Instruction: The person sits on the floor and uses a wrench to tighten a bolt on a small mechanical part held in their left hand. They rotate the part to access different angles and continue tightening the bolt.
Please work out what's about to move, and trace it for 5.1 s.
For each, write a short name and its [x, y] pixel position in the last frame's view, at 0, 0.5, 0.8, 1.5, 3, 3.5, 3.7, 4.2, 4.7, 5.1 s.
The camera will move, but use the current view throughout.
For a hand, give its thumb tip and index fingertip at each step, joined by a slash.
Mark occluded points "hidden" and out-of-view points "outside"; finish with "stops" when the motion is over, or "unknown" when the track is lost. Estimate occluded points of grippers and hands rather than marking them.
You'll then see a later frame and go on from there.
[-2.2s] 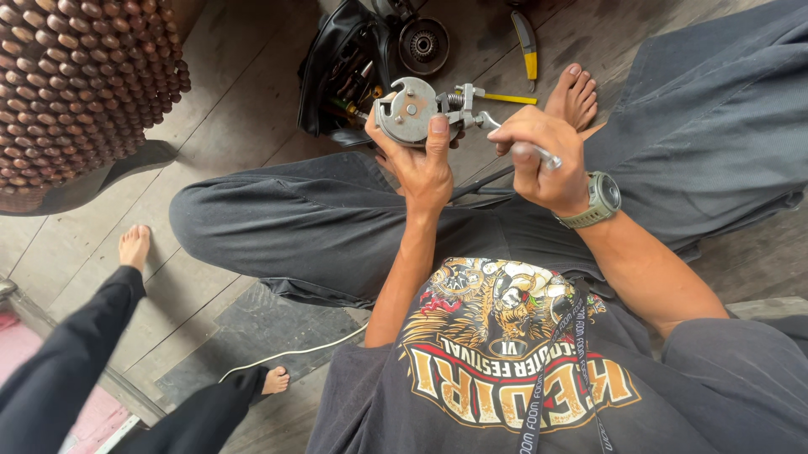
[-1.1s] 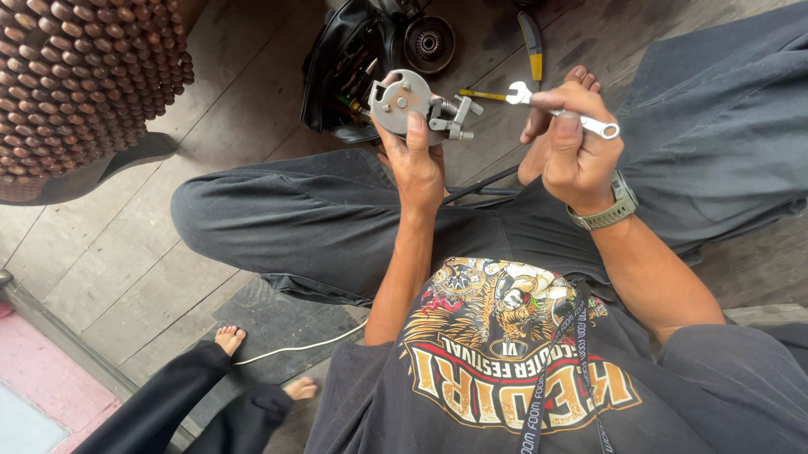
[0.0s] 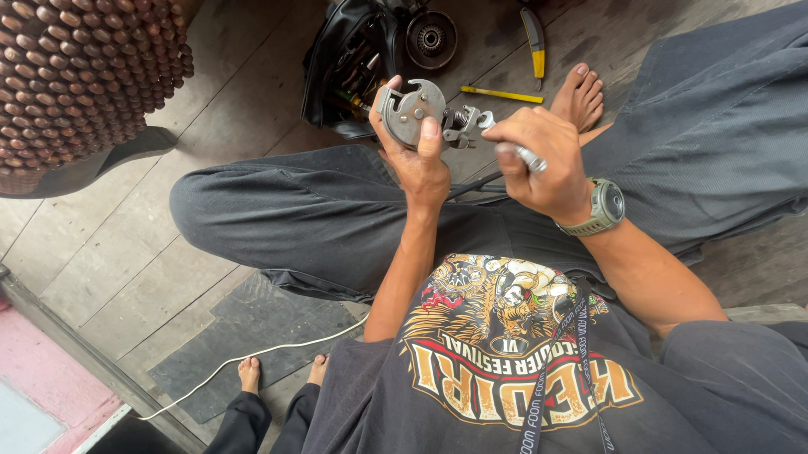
round metal mechanical part: [420, 113] [423, 114] [423, 113] [412, 107] [402, 106] [401, 107] [399, 105] [414, 112] stops
silver combination wrench: [514, 143] [525, 133] [525, 131] [540, 127] [471, 165] [468, 170] [467, 183] [520, 130] stops
left hand: [430, 121]/[395, 84] [427, 120]/[402, 84] [427, 120]/[401, 84] [410, 110]/[395, 80] [410, 104]/[388, 97] [403, 108]/[377, 87] [399, 107]/[375, 86] [418, 114]/[389, 82] [417, 116]/[393, 83] [419, 118]/[397, 85]
right hand: [502, 149]/[488, 136] [520, 124]/[497, 134] [521, 123]/[498, 132] [537, 123]/[511, 126] [461, 165]/[455, 148] [457, 175]/[453, 159] [462, 182]/[452, 173] [508, 127]/[491, 127] [508, 121]/[486, 130] [514, 118]/[487, 132]

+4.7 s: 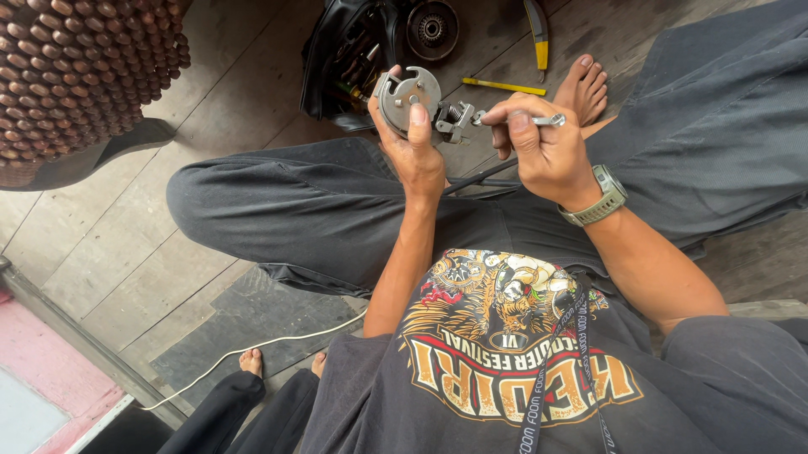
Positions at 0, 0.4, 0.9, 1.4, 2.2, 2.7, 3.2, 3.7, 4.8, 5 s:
round metal mechanical part: [417, 103] [418, 106] [417, 106] [412, 100] [463, 112] [477, 127] [489, 119] [485, 114] [469, 134] [469, 135]
silver combination wrench: [520, 120] [523, 120] [525, 117] [531, 120] [520, 81] [520, 72] [530, 76] [537, 77] [513, 93] [509, 95]
left hand: [417, 107]/[392, 73] [418, 109]/[397, 75] [419, 108]/[397, 74] [411, 103]/[395, 69] [419, 99]/[466, 79] [443, 106]/[480, 109] [405, 101]/[492, 85] [412, 128]/[466, 74] [398, 120]/[462, 100] [399, 119]/[463, 103]
right hand: [510, 112]/[487, 122] [516, 110]/[489, 125] [514, 108]/[489, 125] [531, 112]/[499, 123] [504, 93]/[495, 73] [503, 126]/[502, 68] [482, 147]/[503, 73] [473, 145]/[513, 71] [458, 169]/[489, 99] [458, 169]/[488, 98]

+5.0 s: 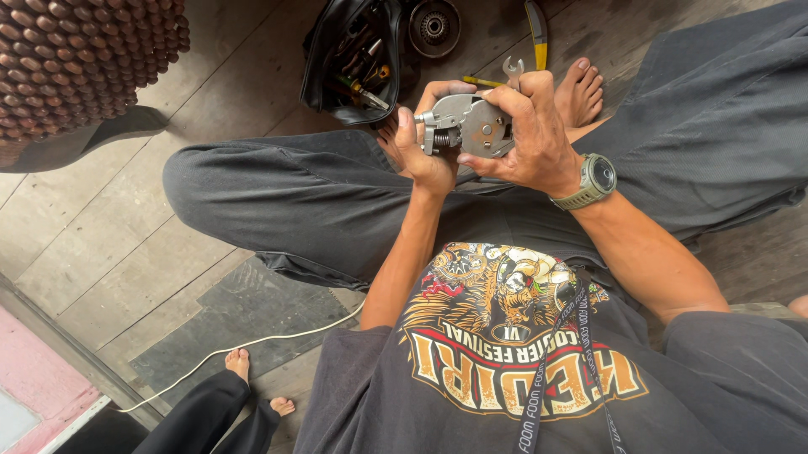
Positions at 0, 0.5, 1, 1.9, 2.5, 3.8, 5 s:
round metal mechanical part: [472, 126] [473, 128] [476, 120] [478, 117] [474, 120] [470, 115] [454, 111]
silver combination wrench: [513, 87] [512, 91] [526, 75] [533, 72] [522, 81] [553, 65] [532, 74]
left hand: [404, 107]/[467, 94] [400, 108]/[470, 95] [401, 110]/[464, 82] [405, 117]/[460, 82] [404, 117]/[459, 88] [413, 110]/[451, 84] [385, 115]/[438, 79]
right hand: [460, 160]/[491, 90] [463, 168]/[488, 96] [458, 155]/[501, 81] [460, 143]/[505, 81] [458, 149]/[495, 83] [534, 95]/[521, 64] [533, 90]/[527, 85]

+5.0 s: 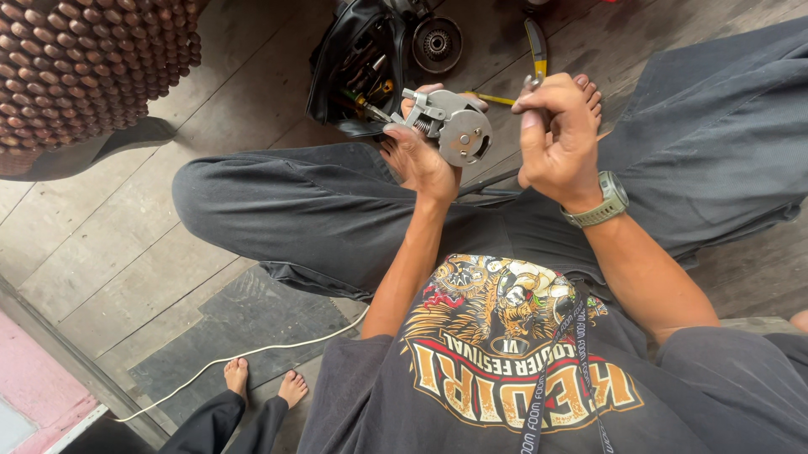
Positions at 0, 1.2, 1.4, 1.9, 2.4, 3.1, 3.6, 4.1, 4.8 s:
round metal mechanical part: [456, 127] [457, 127] [464, 124] [472, 115] [471, 111] [471, 112] [472, 114] [474, 118] [476, 130]
silver combination wrench: [530, 93] [512, 124] [507, 120] [515, 110] [517, 103] [517, 104] [515, 104] [518, 113] [517, 132]
left hand: [389, 130]/[440, 96] [396, 120]/[448, 89] [403, 118]/[451, 88] [414, 115]/[450, 83] [414, 121]/[444, 87] [415, 121]/[445, 84] [416, 122]/[444, 85] [415, 126]/[444, 91] [414, 134]/[448, 99]
right hand: [532, 108]/[526, 103] [462, 172]/[490, 96] [457, 172]/[487, 97] [458, 154]/[497, 93] [462, 148]/[505, 90] [461, 147]/[503, 89] [458, 146]/[504, 92] [467, 145]/[508, 110] [471, 158]/[507, 130]

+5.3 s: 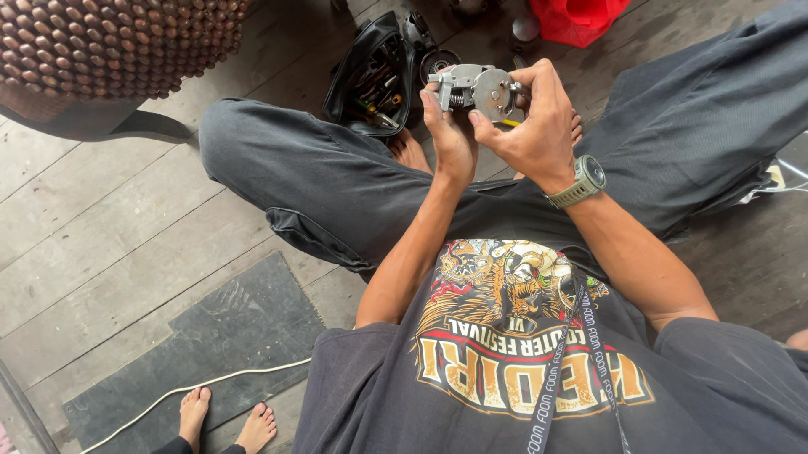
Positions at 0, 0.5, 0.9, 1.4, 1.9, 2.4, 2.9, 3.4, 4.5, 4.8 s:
round metal mechanical part: [480, 91] [478, 97] [461, 99] [462, 109] [464, 116] [462, 115] [470, 118] [477, 117] stops
silver combination wrench: [516, 87] [517, 96] [533, 78] [560, 75] [548, 70] [547, 66] [545, 51] [536, 55] [517, 72] [517, 70]
left hand: [422, 91]/[454, 73] [416, 99]/[453, 75] [402, 98]/[441, 70] [404, 98]/[450, 62] [411, 92]/[471, 79] [410, 87]/[466, 79] [430, 90]/[470, 79] [475, 99]/[481, 79] [489, 105]/[482, 80] [491, 104]/[483, 83]
right hand: [477, 113]/[511, 89] [473, 118]/[511, 94] [518, 89]/[509, 64] [554, 73]/[565, 75] [558, 68]/[558, 64] [534, 79]/[547, 45] [541, 54]/[552, 45] [526, 57]/[544, 50] [510, 73]/[524, 65] [508, 74]/[525, 65]

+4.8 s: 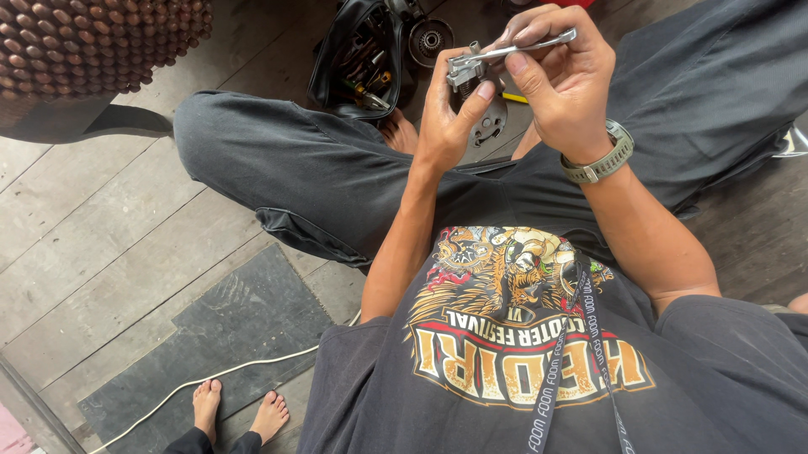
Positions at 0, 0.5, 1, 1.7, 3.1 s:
silver combination wrench: [518, 48] [509, 57] [513, 55] [514, 58] [541, 30]
right hand: [508, 53]/[527, 42] [505, 60]/[516, 49] [502, 59]/[525, 48] [503, 62]/[522, 53] [531, 33]/[557, 26]

